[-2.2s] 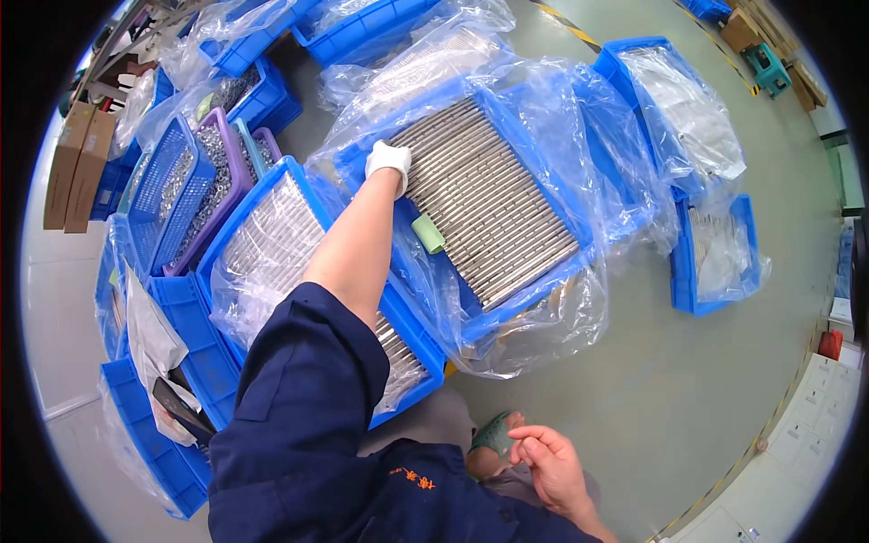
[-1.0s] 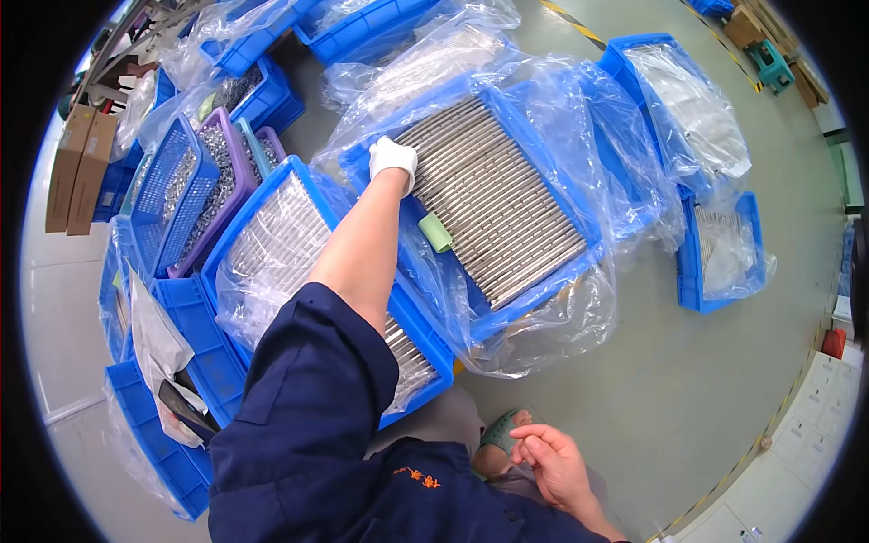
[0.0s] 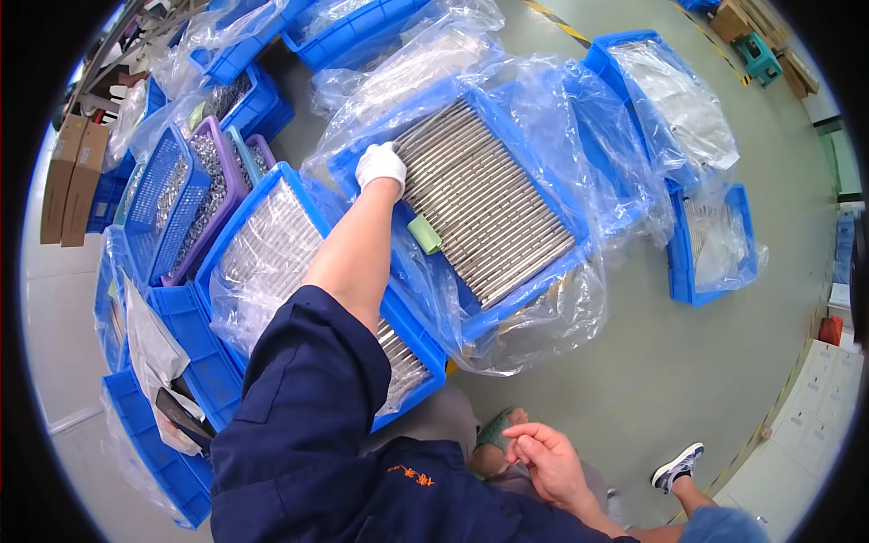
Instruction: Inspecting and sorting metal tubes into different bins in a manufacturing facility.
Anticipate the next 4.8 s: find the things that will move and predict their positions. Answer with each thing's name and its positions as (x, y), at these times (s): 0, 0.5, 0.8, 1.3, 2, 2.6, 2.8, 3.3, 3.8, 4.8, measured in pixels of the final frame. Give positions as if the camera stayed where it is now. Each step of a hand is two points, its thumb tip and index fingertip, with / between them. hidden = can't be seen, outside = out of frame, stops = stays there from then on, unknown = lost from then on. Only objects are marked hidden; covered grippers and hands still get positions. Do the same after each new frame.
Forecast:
bundle of metal tubes: hidden (430, 157) (447, 160) (438, 166) (433, 506) (411, 528) (387, 528) (311, 461) (297, 451) (295, 451)
left hand: (390, 153)/(395, 146) (424, 178)/(414, 155) (428, 171)/(425, 165) (424, 189)/(417, 181) (434, 537)/(433, 520) (345, 510)/(375, 518) outside/(413, 536) (336, 490)/(344, 486) (325, 487)/(334, 473) (327, 489)/(336, 475)
right hand: (520, 440)/(505, 434) (520, 440)/(503, 435) (526, 442)/(510, 437) (513, 446)/(494, 442) (468, 507)/(405, 453) (397, 526)/(401, 524) (362, 511)/(370, 508) (399, 440)/(372, 424) (405, 447)/(391, 419) (365, 465)/(356, 432)

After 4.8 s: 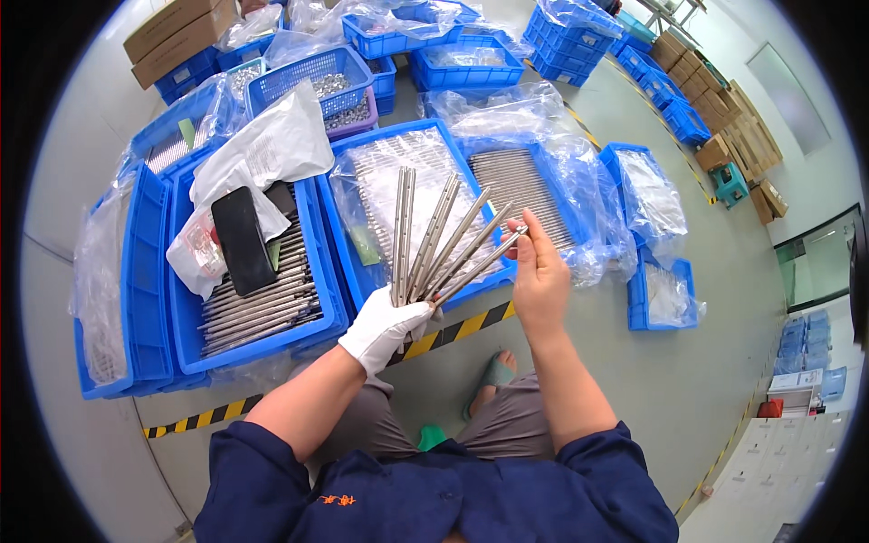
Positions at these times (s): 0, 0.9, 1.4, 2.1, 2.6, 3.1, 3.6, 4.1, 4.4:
bundle of metal tubes: (421, 258) (408, 251) (408, 249) (393, 253) (410, 258) (404, 254) (396, 254) (394, 250) (399, 258)
metal tube: (478, 267) (484, 254) (475, 267) (409, 312) hidden hidden hidden hidden hidden
metal tube: hidden hidden hidden hidden (473, 276) (473, 282) (484, 259) (448, 295) (423, 318)
metal tube: hidden hidden hidden hidden hidden (460, 261) (445, 243) (439, 231) (446, 240)
left hand: (433, 304)/(434, 305) (424, 295)/(427, 289) (423, 290)/(430, 290) (419, 298)/(421, 294) (431, 310)/(430, 298) (428, 314)/(428, 297) (426, 300)/(427, 289) (423, 295)/(427, 283) (426, 304)/(431, 287)
right hand: (524, 236)/(526, 213) (456, 281)/(449, 268) (462, 292)/(450, 294) (504, 272)/(494, 268) (540, 241)/(529, 233) (527, 250)/(520, 239) (459, 278)/(453, 269) (441, 322)/(434, 323) (419, 364)/(410, 367)

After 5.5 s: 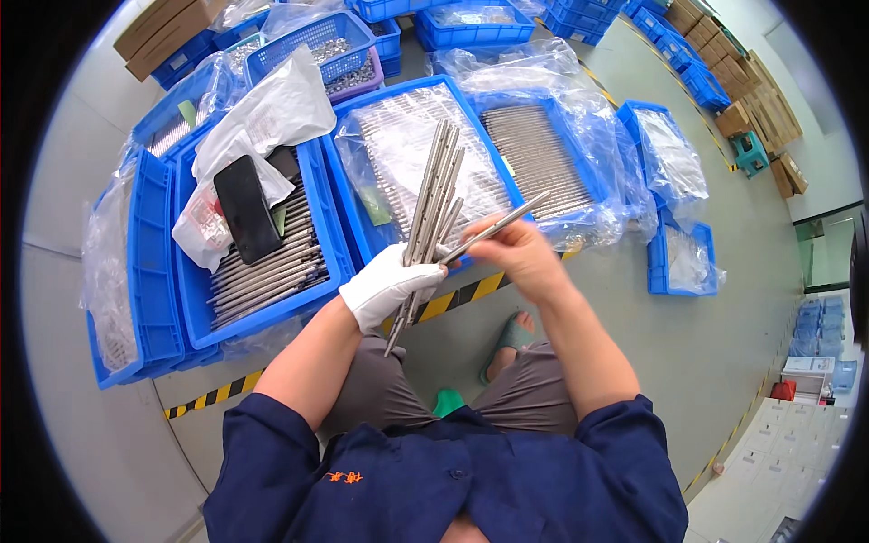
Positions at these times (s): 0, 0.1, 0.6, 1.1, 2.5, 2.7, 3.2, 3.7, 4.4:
bundle of metal tubes: (425, 224) (421, 226) (404, 218) (388, 215) (437, 248) (438, 243) (403, 220) (389, 219) (362, 209)
metal tube: (492, 229) (491, 222) (481, 237) (419, 290) hidden hidden hidden hidden hidden
metal tube: hidden hidden hidden hidden (479, 231) (497, 219) (462, 251) (433, 281) (403, 265)
left hand: (444, 273)/(447, 267) (443, 266)/(447, 263) (433, 260)/(441, 248) (424, 246)/(426, 220) (460, 280)/(461, 273) (459, 280)/(461, 276) (436, 253)/(434, 238) (424, 249)/(420, 228) (394, 225)/(393, 201)
right hand: (474, 247)/(468, 231) (464, 249)/(459, 234) (476, 240)/(464, 243) (422, 356)/(422, 359) (476, 231)/(471, 226) (488, 223)/(480, 221) (464, 249)/(453, 260) (434, 296)/(428, 304) (429, 354)/(417, 355)

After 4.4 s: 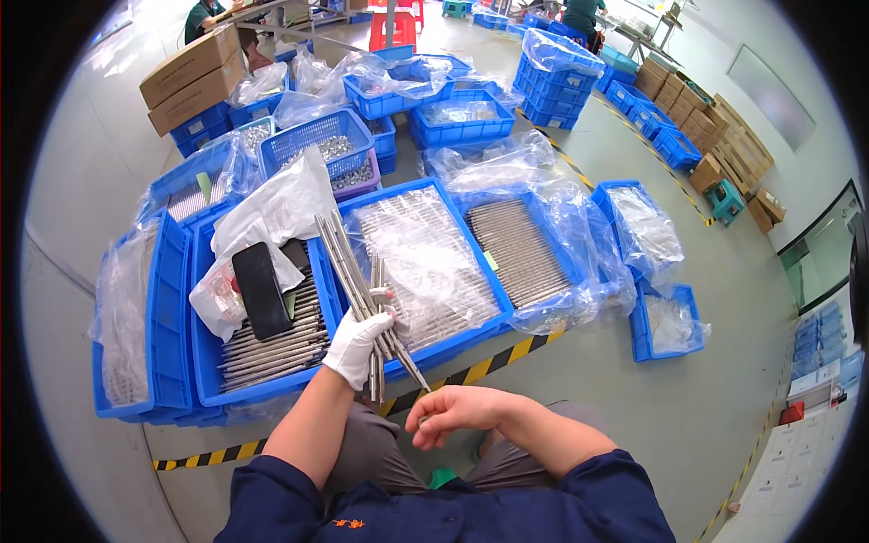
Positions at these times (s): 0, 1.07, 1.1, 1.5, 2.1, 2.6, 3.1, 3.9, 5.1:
bundle of metal tubes: (364, 301) (423, 335) (422, 335) (421, 338) (401, 322) (372, 320) (433, 351) (447, 360) (442, 359)
metal tube: hidden hidden hidden hidden hidden hidden hidden (470, 348) (486, 314)
left hand: (392, 316)/(391, 295) (449, 366)/(457, 359) (449, 366)/(457, 359) (448, 357)/(451, 356) (428, 338)/(433, 325) (396, 325)/(394, 302) (455, 356)/(457, 372) (465, 373)/(462, 384) (466, 364)/(467, 371)
right hand: (422, 426)/(412, 428) (504, 296)/(496, 283) (506, 296)/(494, 285) (455, 334)/(452, 329) (456, 338)/(448, 348) (417, 442)/(417, 449) (504, 276)/(493, 279) (502, 302)/(498, 300) (476, 325)/(472, 322)

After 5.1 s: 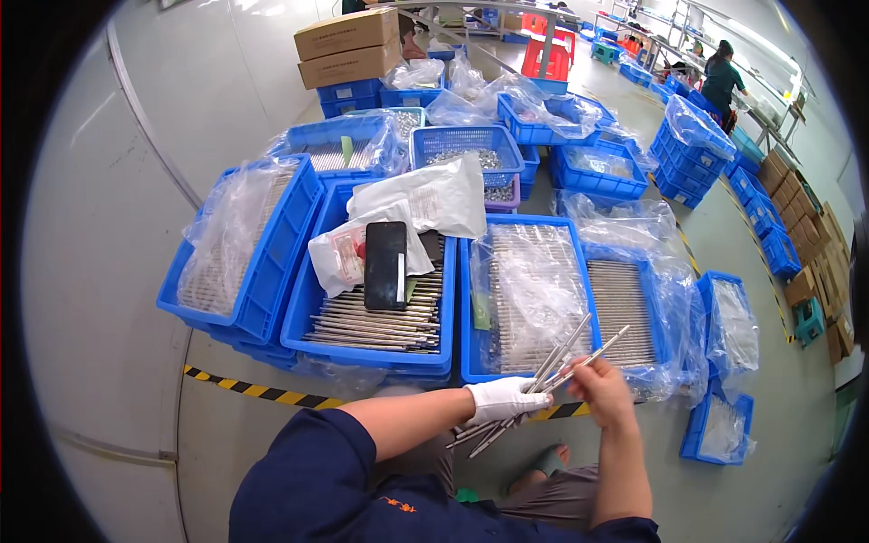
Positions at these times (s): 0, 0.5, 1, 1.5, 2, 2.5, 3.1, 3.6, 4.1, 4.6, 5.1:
bundle of metal tubes: (532, 388) (518, 356) (492, 334) (527, 427) (531, 418) (511, 415) (516, 377) (509, 367) (502, 358) (498, 363) (549, 412)
metal tube: (587, 361) (548, 386) hidden hidden hidden hidden hidden hidden hidden hidden hidden
metal tube: hidden hidden (477, 290) (573, 395) (573, 389) (551, 385) (592, 367) (537, 403) (512, 387) hidden hidden
left hand: (553, 400)/(548, 406) (545, 364)/(553, 348) (516, 332)/(517, 311) (529, 441)/(541, 441) (529, 435)/(542, 435) (531, 421)/(538, 416) (540, 382)/(544, 330) (533, 361)/(535, 363) (522, 341)/(518, 348) (517, 332)/(511, 343) (571, 450)/(571, 426)
right hand: (575, 368)/(571, 364) (553, 383)/(541, 388) (487, 473)/(478, 475) (627, 344)/(618, 341) (612, 356)/(607, 351) (550, 376)/(545, 374) (608, 350)/(594, 353) (541, 376)/(526, 383) (496, 459)/(488, 460) (537, 421)/(521, 419) (571, 411)/(557, 404)

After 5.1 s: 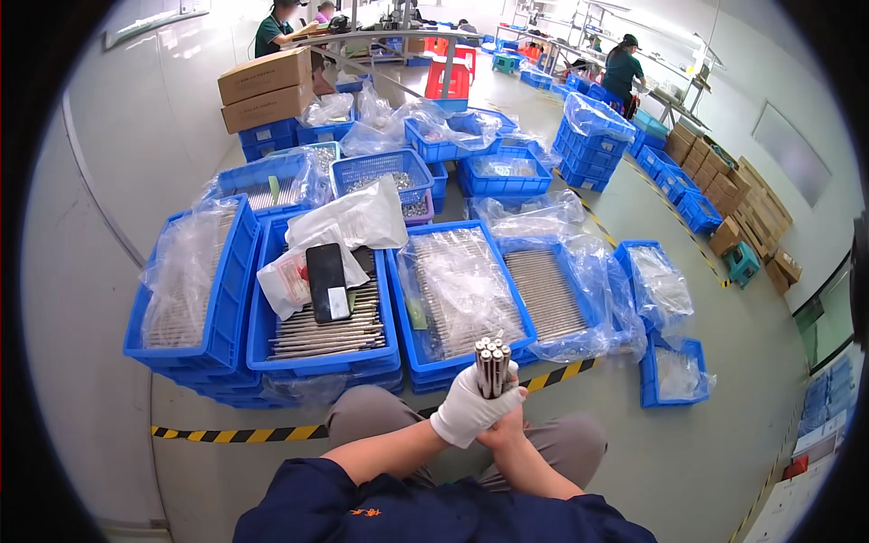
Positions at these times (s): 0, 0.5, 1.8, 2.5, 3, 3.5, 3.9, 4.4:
bundle of metal tubes: (492, 369) (509, 349) (465, 376) (452, 378) (451, 377) (467, 383) (467, 382) (476, 389)
left hand: (520, 394)/(513, 373) (525, 391)/(522, 381) (484, 410)/(477, 400) (472, 410)/(465, 402) (469, 411)/(464, 403) (479, 417)/(473, 407) (480, 422)/(474, 410) (486, 430)/(482, 416)
right hand: (512, 369)/(496, 361) (524, 380)/(508, 377) outside outside (603, 344)/(596, 349) (572, 445)/(567, 442) (586, 455)/(582, 457) (606, 460)/(601, 460)

